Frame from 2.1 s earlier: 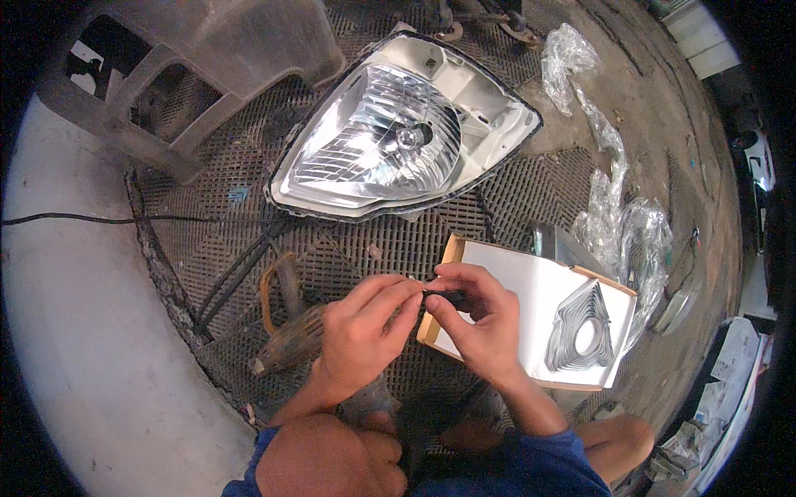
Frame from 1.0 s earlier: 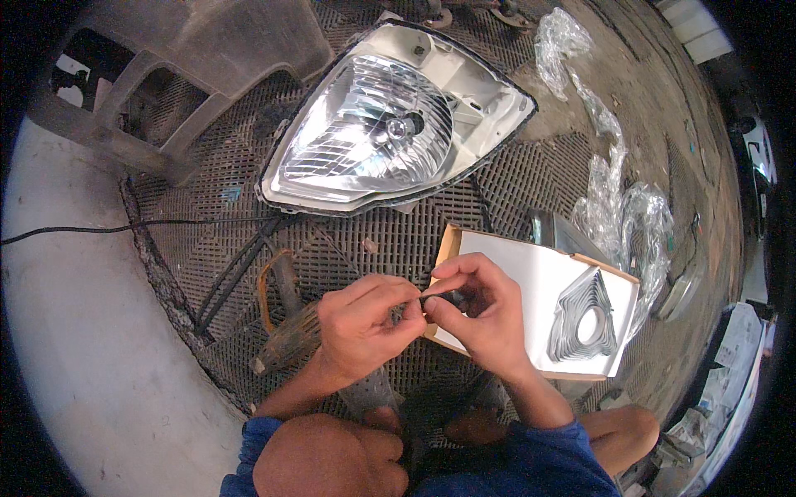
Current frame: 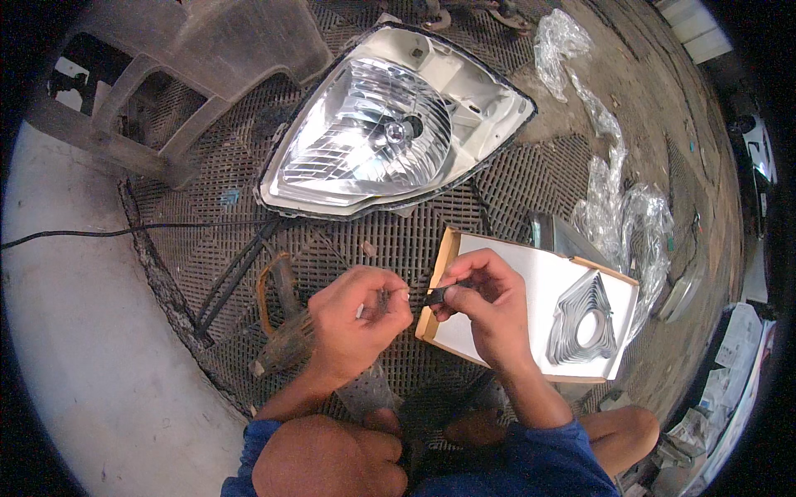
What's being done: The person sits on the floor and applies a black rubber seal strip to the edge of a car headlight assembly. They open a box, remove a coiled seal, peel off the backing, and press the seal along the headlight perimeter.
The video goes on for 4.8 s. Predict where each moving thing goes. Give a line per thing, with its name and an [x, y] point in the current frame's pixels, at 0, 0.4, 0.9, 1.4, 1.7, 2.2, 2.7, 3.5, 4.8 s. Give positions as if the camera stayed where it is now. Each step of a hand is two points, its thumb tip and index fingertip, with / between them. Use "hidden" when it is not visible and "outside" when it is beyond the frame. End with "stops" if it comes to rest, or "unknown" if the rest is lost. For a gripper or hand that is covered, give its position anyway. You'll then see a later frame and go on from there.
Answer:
short black rubber seal strip: [443, 294] [457, 270] [451, 268] [386, 316] [382, 319] [382, 321] [375, 332] [357, 341] [373, 348]
small white scrap of backing film: [404, 296] [394, 327] [386, 348] [391, 364] stops
left hand: [398, 292]/[395, 281] [329, 262]/[341, 272] [379, 335]/[383, 317] [384, 330]/[379, 306] [374, 329]/[372, 309] [367, 329]/[361, 324] [374, 331]/[351, 325] [344, 337]/[317, 345] [363, 348]/[357, 334]
right hand: [445, 291]/[447, 272] [461, 269]/[453, 256] [447, 276]/[448, 256] [395, 319]/[393, 307] [392, 325]/[389, 308] [407, 329]/[400, 309] [401, 372]/[378, 295] [375, 360]/[382, 345] [395, 350]/[394, 340]

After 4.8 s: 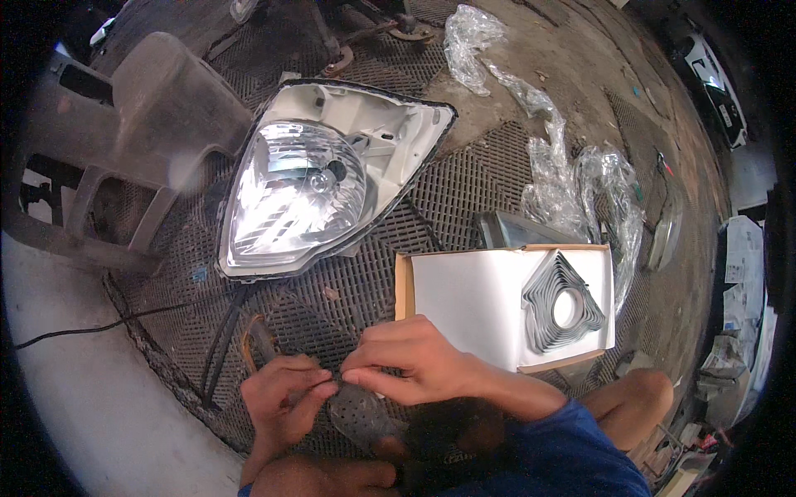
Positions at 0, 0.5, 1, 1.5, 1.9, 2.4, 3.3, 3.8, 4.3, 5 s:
short black rubber seal strip: [337, 379] [338, 368] [337, 358] [349, 357] [353, 354] [350, 342] [362, 342] [367, 346] [360, 347] [358, 360]
left hand: [333, 381]/[322, 370] [324, 371]/[314, 369] [343, 371]/[328, 341] [340, 366]/[334, 355] [349, 369]/[342, 349] [330, 356]/[323, 344] [357, 354]/[349, 343] [356, 355]/[353, 344] [351, 363]/[351, 347] [343, 371]/[344, 358]
right hand: [354, 377]/[351, 368] [355, 374]/[349, 359] [361, 365]/[352, 348] [369, 363]/[361, 347] [370, 359]/[365, 344] [381, 344]/[378, 328] [380, 344]/[374, 331] [378, 344]/[379, 334] [376, 359]/[373, 343] [380, 367]/[381, 356]

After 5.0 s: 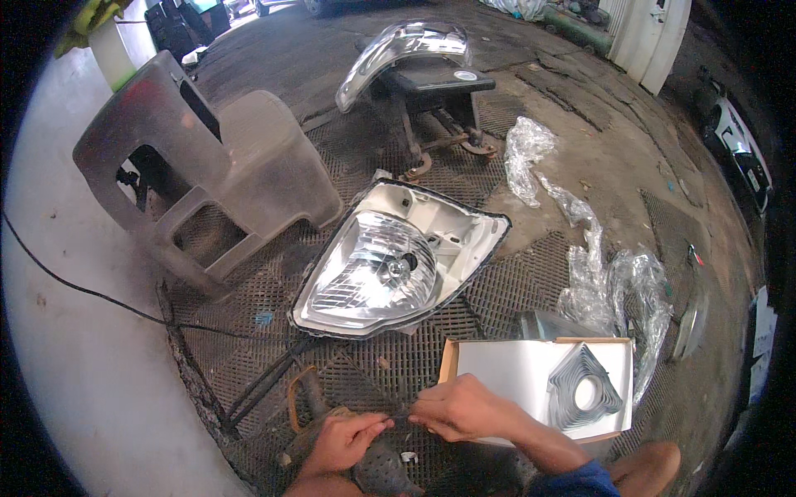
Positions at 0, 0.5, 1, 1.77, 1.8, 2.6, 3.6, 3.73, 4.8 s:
short black rubber seal strip: [400, 417] [396, 420] [399, 421] [407, 429] [408, 428] [408, 416] [418, 414] stops
left hand: [384, 425]/[386, 416] [404, 436]/[397, 418] [385, 428]/[381, 418] [398, 439]/[395, 425] [397, 439]/[394, 425] [397, 424]/[393, 413] [403, 424]/[402, 412] [398, 425]/[398, 411] [403, 420]/[402, 407]
right hand: [420, 423]/[423, 415] [413, 431]/[416, 424] [415, 429]/[421, 417] [425, 434]/[430, 423] [426, 434]/[432, 423] [422, 423]/[419, 410] [446, 419]/[443, 408] [443, 416]/[439, 403] [430, 418]/[420, 400]

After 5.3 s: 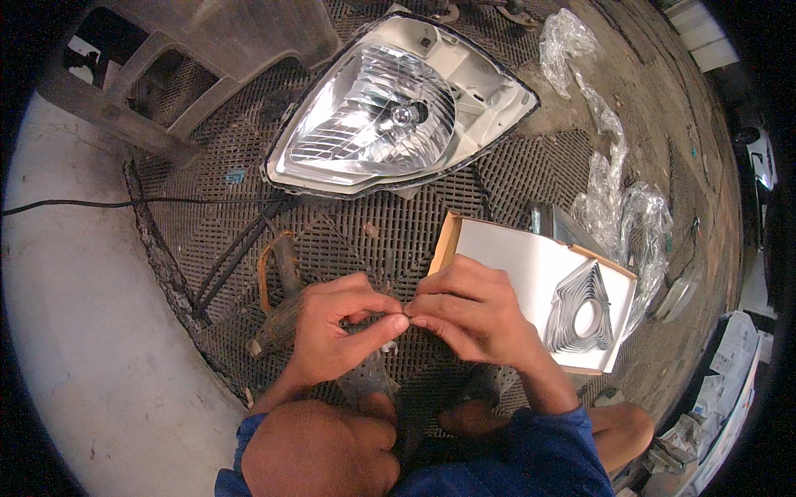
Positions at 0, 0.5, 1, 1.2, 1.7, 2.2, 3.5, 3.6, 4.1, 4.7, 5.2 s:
short black rubber seal strip: [407, 316] [414, 317] [419, 308] [420, 311] [407, 292] [433, 277] [438, 255] [439, 251] [423, 260] [440, 223] [452, 193]
left hand: [398, 323]/[395, 309] [402, 321]/[400, 309] [406, 320]/[403, 296] [404, 320]/[404, 298] [392, 306]/[391, 287] [387, 298]/[390, 285] [422, 267]/[423, 254] [417, 267]/[416, 257] [412, 267]/[410, 261] [416, 232]/[417, 217] [420, 212]/[419, 195]
right hand: [420, 318]/[415, 302] [426, 317]/[431, 306] [437, 313]/[441, 299] [433, 318]/[434, 299] [428, 312]/[423, 291] [481, 265]/[479, 254] [475, 254]/[476, 244] [479, 243]/[480, 233] [431, 272]/[424, 254] [483, 214]/[481, 207] [491, 185]/[491, 185]

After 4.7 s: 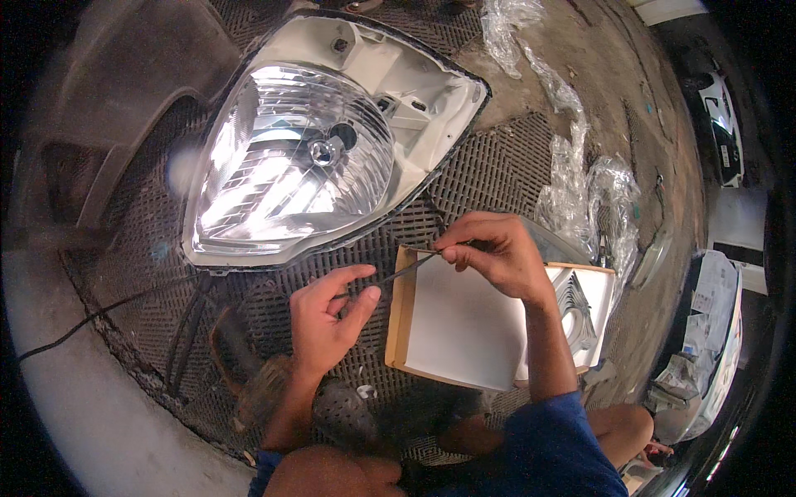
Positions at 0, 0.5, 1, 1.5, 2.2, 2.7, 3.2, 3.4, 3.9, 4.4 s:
short black rubber seal strip: [396, 275] [402, 232] [419, 194] [421, 195] [407, 203] stops
left hand: [369, 289]/[366, 270] [369, 263]/[364, 245] [402, 235]/[402, 218] [399, 233]/[401, 218] [380, 240]/[377, 225] [380, 237]/[380, 218] [382, 239]/[380, 227] [382, 234]/[382, 222] [394, 243]/[396, 213] [397, 228]/[397, 213]
right hand: [444, 255]/[440, 245] [448, 213]/[447, 209] [445, 175]/[443, 175] [454, 173]/[456, 170] [437, 180]/[439, 181] [432, 185]/[433, 187] [424, 191]/[427, 191] [423, 190]/[427, 190] [432, 180]/[432, 179] [429, 186]/[432, 184]

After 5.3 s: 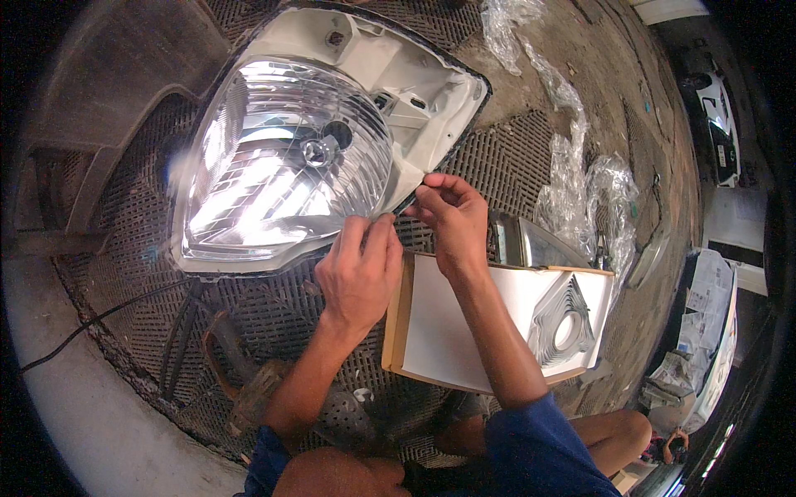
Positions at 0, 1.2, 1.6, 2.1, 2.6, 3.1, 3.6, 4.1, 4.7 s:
left hand: [389, 231]/[389, 217] [379, 243]/[381, 224] [379, 236]/[381, 222] [381, 236]/[382, 222] [378, 237]/[380, 224] [379, 236]/[381, 225] [379, 240]/[377, 226] [378, 236]/[379, 224] [281, 287]/[278, 279]
right hand: [420, 187]/[423, 182] [423, 191]/[424, 184] [422, 193]/[425, 188] [419, 185]/[427, 185] [426, 181]/[438, 179] [429, 185]/[442, 176] [416, 186]/[435, 178] [406, 207]/[427, 191] [403, 200]/[424, 187]

